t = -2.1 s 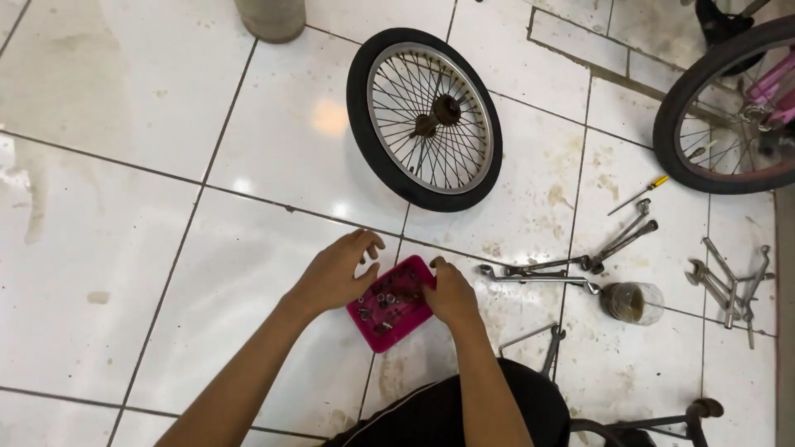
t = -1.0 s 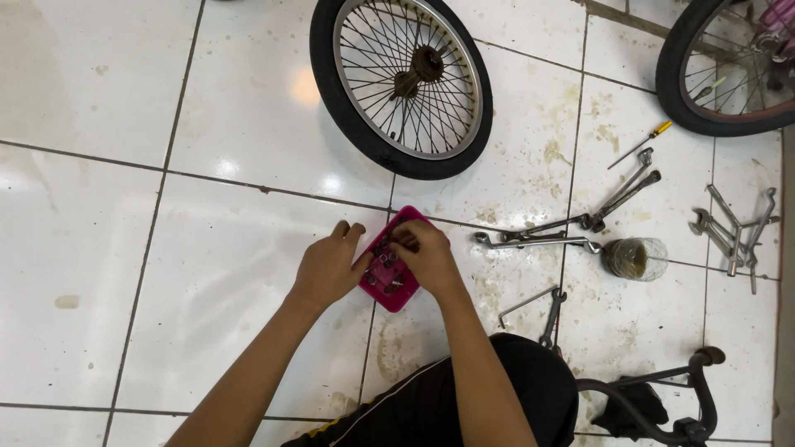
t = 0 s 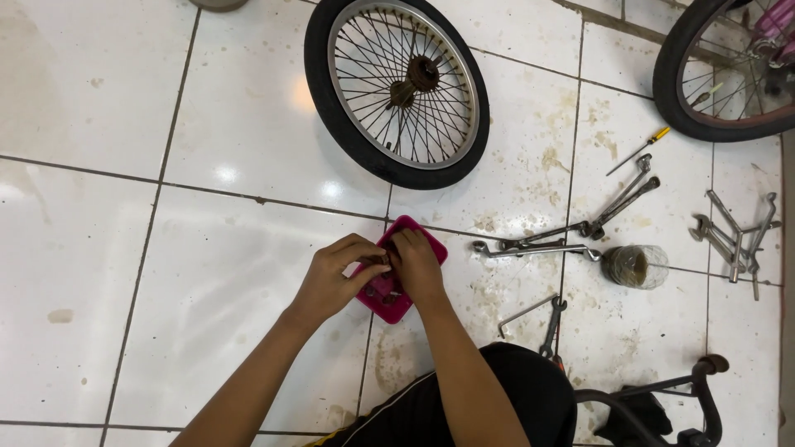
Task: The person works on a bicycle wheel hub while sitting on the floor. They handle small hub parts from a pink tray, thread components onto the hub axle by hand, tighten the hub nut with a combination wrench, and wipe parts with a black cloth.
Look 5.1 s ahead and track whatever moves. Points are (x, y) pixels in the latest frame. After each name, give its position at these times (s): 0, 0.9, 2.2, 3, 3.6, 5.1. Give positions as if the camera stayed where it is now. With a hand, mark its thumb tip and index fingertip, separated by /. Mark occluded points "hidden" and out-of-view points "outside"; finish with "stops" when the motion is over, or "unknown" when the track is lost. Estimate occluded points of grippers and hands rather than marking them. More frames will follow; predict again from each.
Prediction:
rusty axle nut: (380, 258) (377, 252) (366, 253) (363, 248) (362, 249) (366, 259)
left hand: (385, 268)/(384, 253) (373, 257)/(384, 240) (367, 260)/(369, 249) (363, 257)/(364, 245) (361, 257)/(362, 247) (372, 267)/(368, 258)
right hand: (394, 255)/(392, 246) (435, 263)/(429, 239) (400, 259)/(405, 256) (384, 286)/(390, 275) (418, 259)/(412, 241) (415, 249)/(422, 241)

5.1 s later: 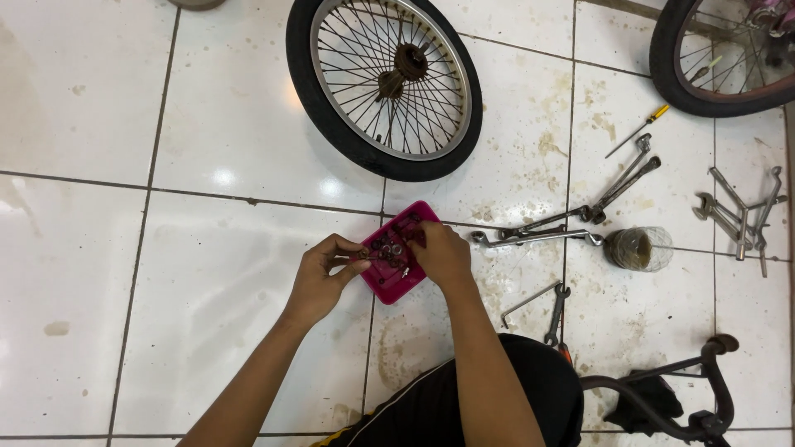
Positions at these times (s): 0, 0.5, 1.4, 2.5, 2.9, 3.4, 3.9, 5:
small metal washer: hidden hidden hidden hidden hidden hidden (406, 256) (532, 311)
left hand: (367, 263)/(363, 255) (374, 267)/(367, 257) (381, 265)/(382, 251) (376, 267)/(375, 251) (370, 269)/(370, 252) (385, 276)/(385, 272) (414, 247)/(425, 223) (524, 318)/(534, 301)
right hand: (411, 243)/(418, 235) (410, 246)/(415, 229) (420, 247)/(425, 249) (405, 256)/(411, 248) (413, 256)/(411, 258) (446, 222)/(449, 232) (423, 230)/(422, 234) (568, 339)/(565, 310)

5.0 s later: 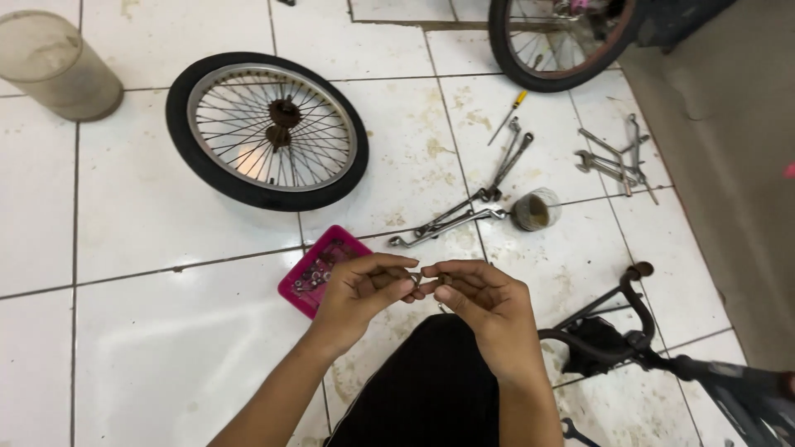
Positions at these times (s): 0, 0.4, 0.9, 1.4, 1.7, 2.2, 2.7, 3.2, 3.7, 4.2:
small dark axle nut: (442, 279) (577, 363) outside outside outside outside outside outside outside outside
small metal washer: (415, 278) (560, 358) outside outside hidden hidden hidden hidden hidden hidden
left hand: (409, 286)/(416, 270) (552, 360)/(564, 349) outside outside outside outside outside outside outside outside
right hand: (441, 289)/(436, 268) (582, 374)/(582, 348) outside outside outside outside outside outside outside outside

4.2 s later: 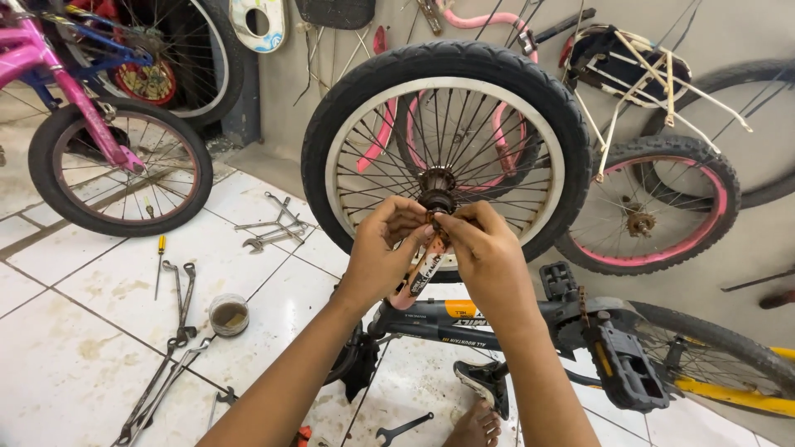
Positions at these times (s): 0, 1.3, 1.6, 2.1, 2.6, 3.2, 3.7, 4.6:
left hand: (431, 229)/(425, 217) (431, 231)/(442, 210) stops
right hand: (449, 232)/(439, 211) (434, 242)/(442, 222) stops

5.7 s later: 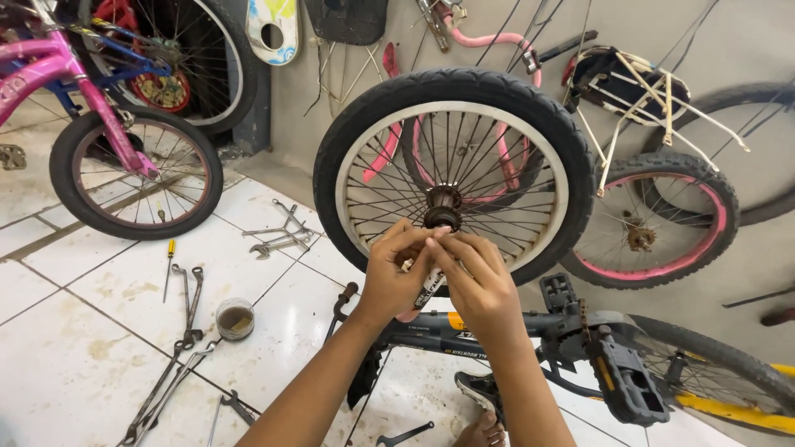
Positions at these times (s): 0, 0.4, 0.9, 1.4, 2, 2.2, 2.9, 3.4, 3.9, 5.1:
right hand: (447, 262)/(434, 238) (432, 253)/(437, 236) (428, 250)/(438, 244) (428, 247)/(440, 244) (431, 252)/(441, 245) (440, 262)/(434, 249) (440, 258)/(435, 246) (430, 251)/(440, 245) stops

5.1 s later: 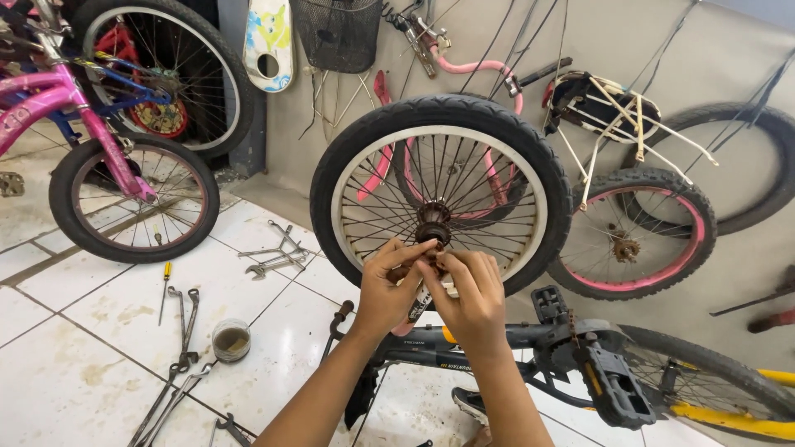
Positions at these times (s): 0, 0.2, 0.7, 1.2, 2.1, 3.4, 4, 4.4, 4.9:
left hand: (428, 263)/(436, 242) (427, 261)/(435, 241) (428, 262)/(434, 242) (426, 262)/(435, 243) (428, 262)/(435, 245) (426, 262)/(435, 243) (426, 260)/(417, 232) stops

